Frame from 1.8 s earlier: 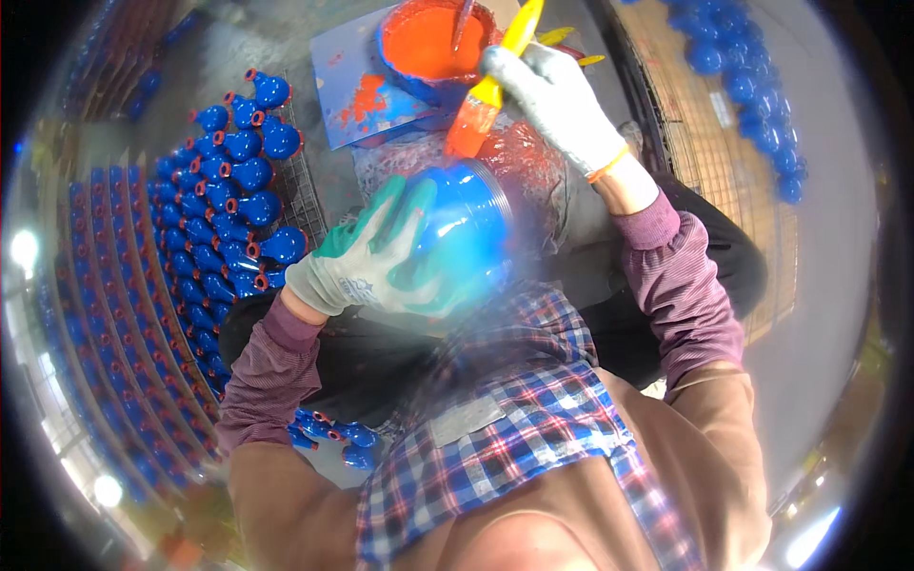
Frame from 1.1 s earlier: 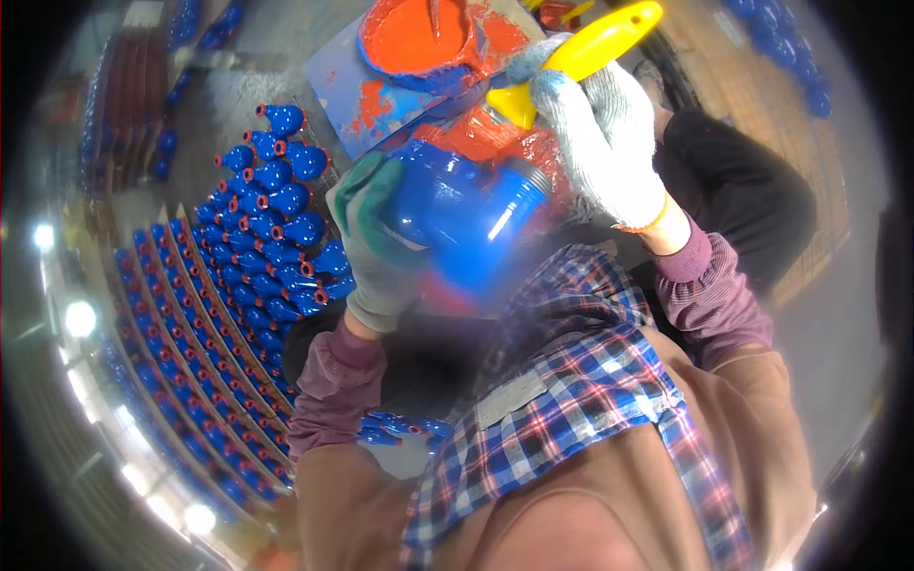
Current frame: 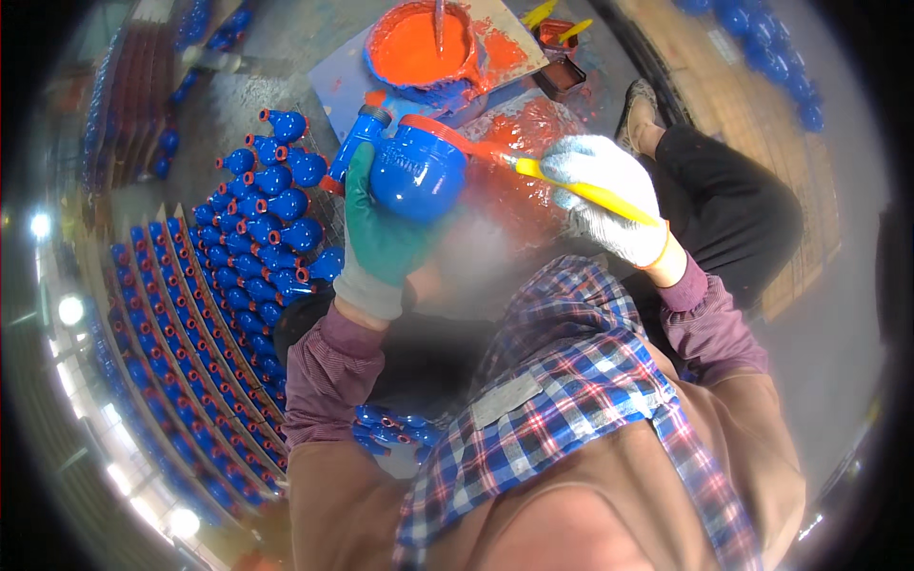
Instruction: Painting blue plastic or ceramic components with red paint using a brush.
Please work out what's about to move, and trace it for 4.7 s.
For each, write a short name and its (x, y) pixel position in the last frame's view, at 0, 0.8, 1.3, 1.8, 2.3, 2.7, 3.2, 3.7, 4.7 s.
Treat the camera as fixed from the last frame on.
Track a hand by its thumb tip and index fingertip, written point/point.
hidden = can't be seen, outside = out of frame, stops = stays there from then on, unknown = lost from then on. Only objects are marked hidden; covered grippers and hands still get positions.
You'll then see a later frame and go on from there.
yellow-handled paintbrush: (557, 176) (504, 102) (580, 103) (598, 133) (545, 154) (556, 150) (601, 127) (595, 140) (594, 181)
blue valve housing: (404, 164) (463, 205) (456, 191) (455, 171) (463, 188) (440, 200) (419, 239) (462, 203) (481, 207)
left hand: (361, 150)/(414, 136) (446, 225)/(427, 161) (446, 211)/(415, 149) (473, 209)/(420, 164) (424, 154)/(475, 156) (462, 234)/(453, 181) (378, 215)/(435, 207) (442, 211)/(457, 186) (502, 234)/(462, 184)
right hand: (568, 201)/(553, 174) (481, 88)/(497, 90) (574, 106)/(562, 88) (580, 140)/(583, 116) (539, 169)/(539, 144) (561, 177)/(560, 147) (606, 159)/(612, 129) (591, 149)/(599, 116) (569, 174)/(581, 158)

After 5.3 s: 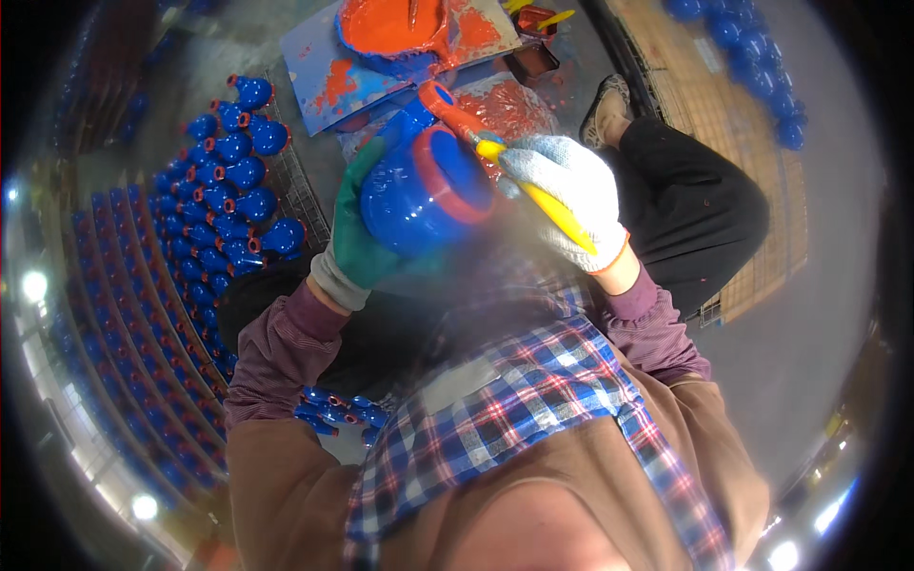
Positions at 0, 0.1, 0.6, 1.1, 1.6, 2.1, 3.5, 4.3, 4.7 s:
yellow-handled paintbrush: (511, 164) (519, 166) (527, 74) (513, 57) (518, 46) (483, 54) (781, 90) (757, 86) (774, 37)
blue valve housing: (417, 183) (406, 182) (326, 177) (176, 216) (267, 206) (276, 185) stops
blue valve housing: hidden hidden hidden hidden hidden hidden (757, 83) (725, 94) (714, 37)
left hand: (400, 169)/(436, 158) (407, 202)/(419, 171) (311, 156)/(358, 134) (157, 192)/(197, 158) (269, 182)/(288, 185) (293, 169)/(277, 197) (385, 66)/(377, 58) (299, 329)/(292, 337) (185, 310)/(176, 309)
right hand: (511, 185)/(500, 155) (520, 185)/(505, 156) (542, 98)/(528, 63) (526, 72)/(515, 44) (523, 66)/(523, 30) (481, 68)/(500, 45) (763, 91)/(766, 82) (765, 98)/(768, 87) (746, 33)/(758, 15)

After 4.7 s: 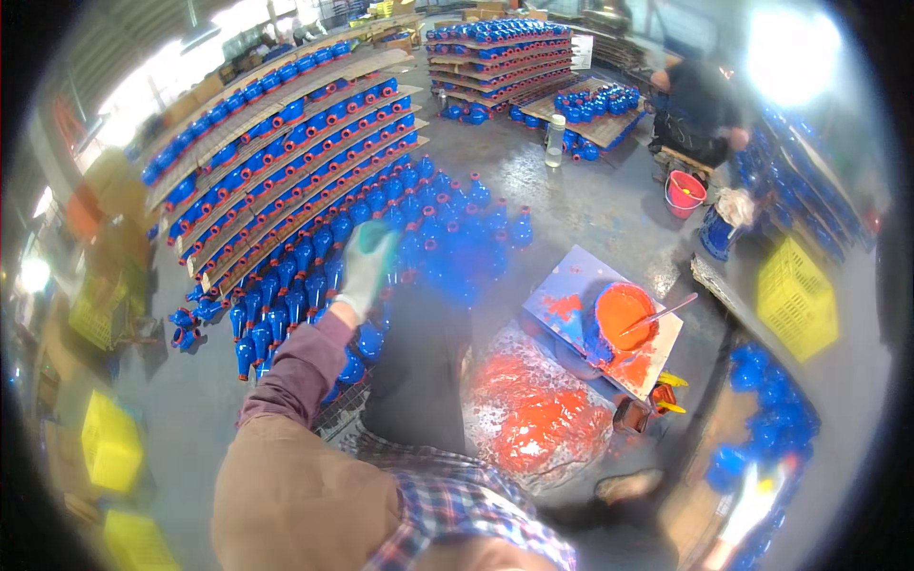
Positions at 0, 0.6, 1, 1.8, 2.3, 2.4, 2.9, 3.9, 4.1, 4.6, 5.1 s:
yellow-handled paintbrush: (770, 482) (681, 399) (686, 420) (621, 396) (635, 433) (638, 438) (630, 424) (609, 459) (598, 450) (609, 457) (621, 453)
blue valve housing: (730, 468) (598, 413) (556, 383) (560, 394) (562, 389) (561, 388) (566, 392) (542, 424) (541, 435) (516, 415) (526, 435)
left hand: (394, 241)/(388, 231) (592, 451)/(606, 370) (550, 396)/(554, 377) (528, 395)/(554, 410) (540, 376)/(564, 398) (538, 377)/(563, 399) (544, 379)/(566, 401) (541, 433)/(544, 407) (551, 411)/(554, 422) (508, 388)/(532, 414) (524, 393)/(544, 418)
right hand: (752, 473)/(774, 466) (646, 403)/(671, 394) (697, 429)/(690, 408) (632, 379)/(623, 391) (630, 428)/(639, 414) (636, 430)/(644, 415) (629, 419)/(639, 405) (597, 458)/(617, 452) (583, 454)/(605, 446) (595, 470)/(609, 453) (612, 453)/(633, 443)

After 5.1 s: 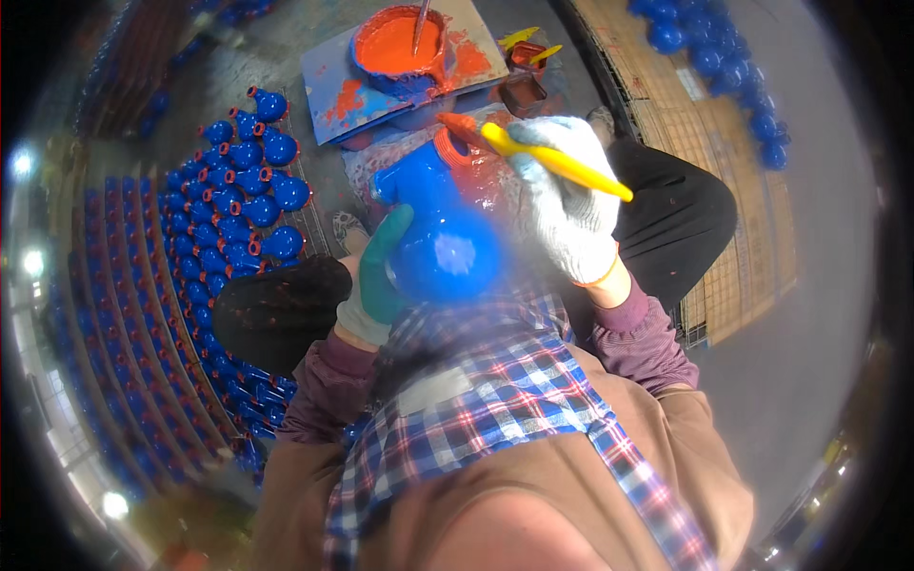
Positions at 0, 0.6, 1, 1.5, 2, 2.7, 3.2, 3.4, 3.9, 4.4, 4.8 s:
yellow-handled paintbrush: (526, 151) (536, 156) (562, 103) (512, 93) (523, 176) (551, 160) (589, 118) (564, 105) (465, 27) (482, 64) (519, 50)
blue valve housing: (440, 231) (438, 230) (438, 210) (433, 206) (451, 208) (428, 229) (351, 229) (397, 234) (307, 140) (317, 171) (399, 193)
left hand: (385, 210)/(433, 199) (390, 211)/(428, 202) (427, 218)/(418, 207) (434, 230)/(403, 199) (420, 196)/(438, 181) (374, 202)/(416, 193) (240, 257)/(301, 191) (321, 219)/(416, 174) (237, 157)/(309, 123) (290, 196)/(312, 162) (391, 222)/(406, 199)
right hand: (519, 161)/(523, 129) (538, 169)/(541, 143) (561, 104)/(558, 89) (505, 107)/(506, 78) (506, 183)/(510, 162) (547, 170)/(548, 148) (598, 122)/(596, 103) (582, 103)/(573, 94) (463, 28)/(476, 29) (474, 65)/(492, 64) (526, 38)/(520, 46)

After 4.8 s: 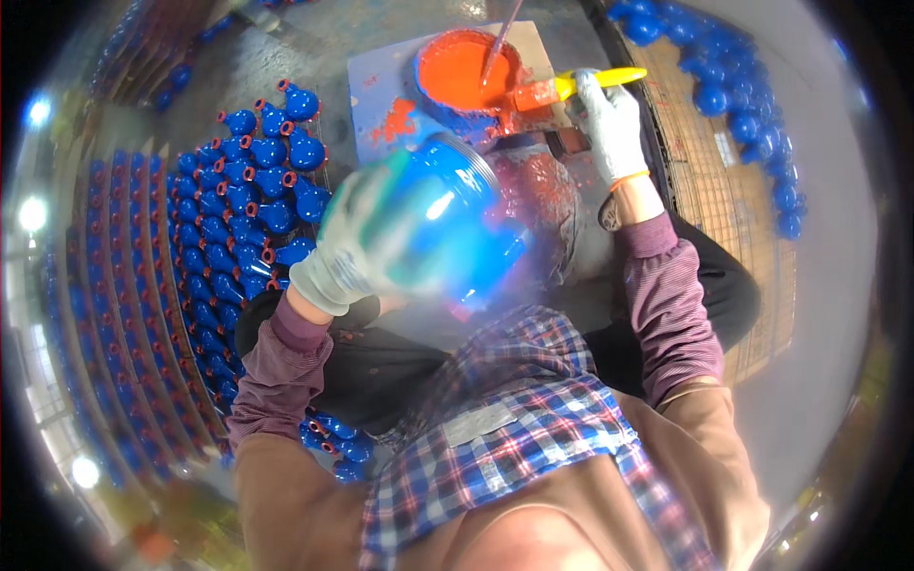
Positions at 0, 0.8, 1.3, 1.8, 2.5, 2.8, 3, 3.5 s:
yellow-handled paintbrush: (571, 86) (569, 140) (575, 131) (590, 161) (576, 201) (565, 217) (598, 205) (525, 146)
blue valve housing: (450, 217) (466, 244) (472, 246) (448, 222) (433, 175) (427, 169) (419, 156) (458, 216)
left hand: (433, 245)/(461, 226) (458, 271)/(480, 242) (467, 280)/(458, 205) (457, 250)/(413, 169) (407, 143)/(449, 155) (393, 136)/(444, 150) (393, 135)/(420, 135) (433, 242)/(447, 175)
right hand: (582, 76)/(571, 82) (580, 133)/(569, 111) (595, 128)/(585, 107) (593, 160)/(581, 139) (570, 211)/(570, 190) (563, 241)/(564, 214) (594, 214)/(598, 187) (515, 122)/(523, 148)

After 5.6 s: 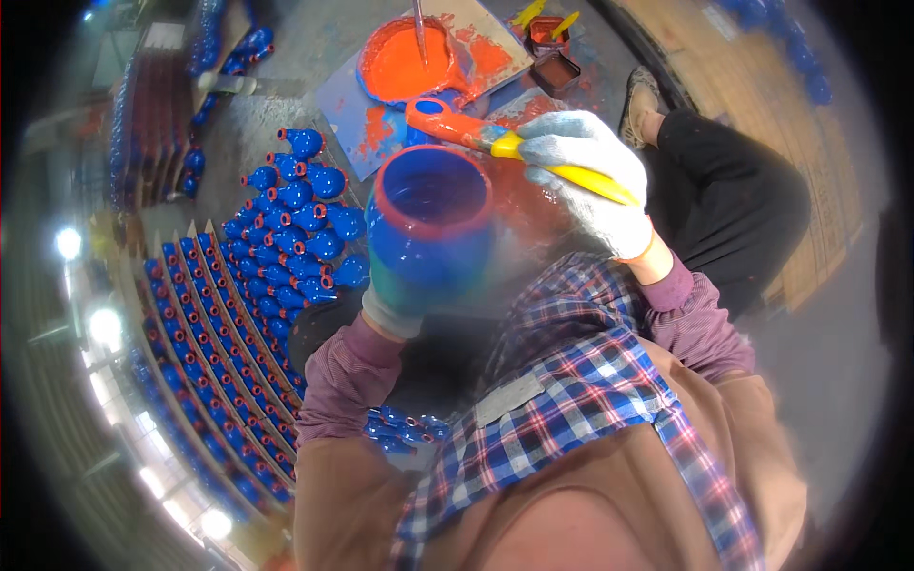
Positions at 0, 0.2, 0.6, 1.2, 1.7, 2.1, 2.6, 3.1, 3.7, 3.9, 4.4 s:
yellow-handled paintbrush: (526, 151) (545, 151) (580, 136) (554, 164) (605, 99) (521, 126) (587, 166) (552, 168) (508, 148) (508, 152) (554, 146)
blue valve housing: (430, 214) (408, 228) (408, 252) (451, 216) (450, 196) (463, 191) (443, 187) (467, 187) (465, 203) (456, 203) (425, 207)
left hand: (427, 217)/(444, 194) (413, 250)/(446, 211) (382, 244)/(439, 229) (411, 225)/(450, 202) (431, 218)/(406, 166) (450, 217)/(458, 172) (442, 217)/(419, 155) (479, 214)/(432, 176) (456, 200)/(468, 170) (400, 173)/(458, 162) (433, 217)/(468, 196)
right hand: (544, 181)/(534, 156) (571, 182)/(558, 154) (595, 172)/(587, 142) (553, 184)/(554, 151) (601, 109)/(601, 67) (525, 164)/(512, 113) (580, 173)/(583, 149) (543, 177)/(546, 156) (509, 165)/(499, 137) (516, 171)/(504, 144) (574, 173)/(553, 151)

